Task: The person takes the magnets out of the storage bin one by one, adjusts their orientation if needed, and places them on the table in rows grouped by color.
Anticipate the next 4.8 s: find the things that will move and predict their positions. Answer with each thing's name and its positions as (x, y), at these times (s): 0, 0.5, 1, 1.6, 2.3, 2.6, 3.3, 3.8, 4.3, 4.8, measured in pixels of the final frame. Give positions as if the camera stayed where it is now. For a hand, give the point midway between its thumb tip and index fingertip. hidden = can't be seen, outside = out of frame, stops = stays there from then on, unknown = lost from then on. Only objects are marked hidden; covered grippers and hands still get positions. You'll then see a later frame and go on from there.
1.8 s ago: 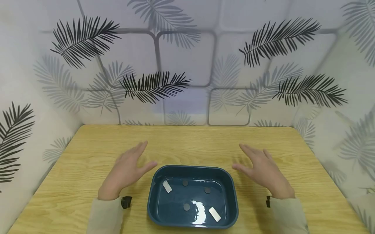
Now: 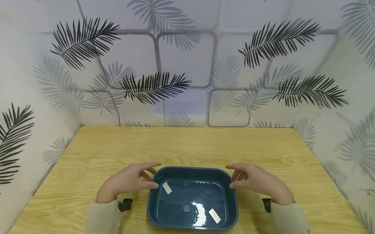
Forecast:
dark blue plastic storage bin: (193, 198) (193, 198) (193, 196) (192, 187) (189, 180) (189, 180) (189, 180) (189, 180) (187, 179) (183, 175)
round black magnet: (186, 209) (186, 209) (187, 207) (186, 198) (184, 191) (183, 190) (183, 190) (183, 190) (181, 190) (178, 186)
round black magnet: (207, 191) (207, 191) (207, 190) (205, 182) (202, 176) (203, 175) (203, 175) (203, 175) (201, 175) (197, 171)
round black magnet: (185, 184) (185, 184) (185, 183) (183, 176) (182, 170) (182, 170) (182, 170) (182, 170) (180, 169) (177, 165)
left hand: (163, 169) (165, 172) (165, 170) (163, 164) (160, 158) (157, 155) (158, 167) (157, 172) (157, 171) (154, 166)
right hand: (225, 172) (223, 175) (222, 172) (221, 164) (220, 157) (223, 156) (224, 167) (222, 171) (220, 170) (216, 165)

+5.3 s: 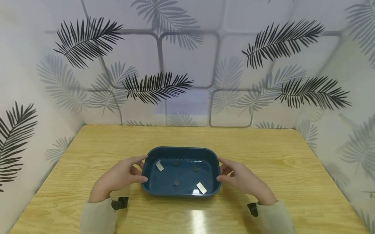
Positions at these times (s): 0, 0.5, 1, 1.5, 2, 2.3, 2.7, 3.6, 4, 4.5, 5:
dark blue plastic storage bin: (182, 172) (176, 170) (173, 166) (170, 163) stops
round black magnet: (176, 183) (172, 180) (169, 176) (166, 172) stops
round black magnet: (196, 169) (192, 167) (188, 164) (185, 160) stops
round black magnet: (176, 162) (172, 160) (169, 158) (166, 155) stops
left hand: (153, 164) (149, 161) (145, 158) (142, 154) stops
right hand: (215, 163) (210, 160) (206, 157) (203, 153) (201, 150) (198, 148) (189, 149) (171, 160) (166, 163) (165, 165) (167, 168)

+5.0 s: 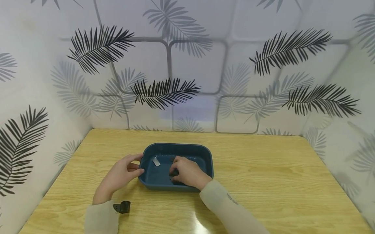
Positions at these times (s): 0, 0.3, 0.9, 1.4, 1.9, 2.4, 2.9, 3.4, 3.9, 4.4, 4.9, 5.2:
round black magnet: (172, 176) (172, 176) (178, 165) (191, 155) (208, 150) (221, 151) (224, 155) (223, 160) stops
right hand: (173, 173) (173, 173) (180, 162) (191, 154) (207, 149) (220, 149) (222, 153) (221, 158) (221, 160) (220, 154) (211, 148) (203, 148)

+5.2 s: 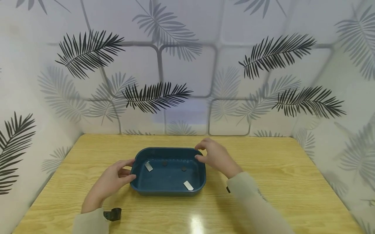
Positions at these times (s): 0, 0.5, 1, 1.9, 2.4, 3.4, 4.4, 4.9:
round black magnet: (184, 169) (184, 169) (184, 169) (184, 168) (182, 169) (181, 163) (202, 154) (220, 156)
right hand: (196, 151) (189, 156) (185, 160) (184, 167) (183, 165) (182, 161) (201, 153) (218, 154)

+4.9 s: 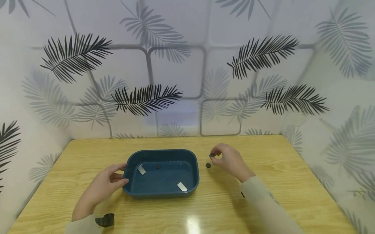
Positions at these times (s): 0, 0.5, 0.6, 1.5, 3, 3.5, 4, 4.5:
round black magnet: (212, 155) (223, 159) (223, 160) (223, 165) hidden (223, 166) stops
right hand: (210, 154) (220, 157) (221, 158) (222, 160) (194, 150) (178, 154) (169, 158) (163, 162)

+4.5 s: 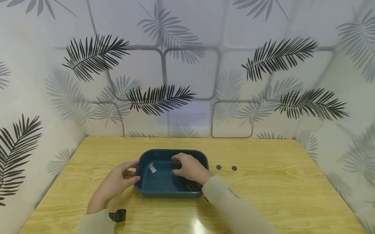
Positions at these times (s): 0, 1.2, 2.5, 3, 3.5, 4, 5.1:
round black magnet: (168, 165) (171, 167) (176, 165) (180, 160) (188, 158) (203, 157) (247, 159)
right hand: (174, 162) (173, 168) (178, 161) (180, 158) (188, 155) (202, 153) (243, 157)

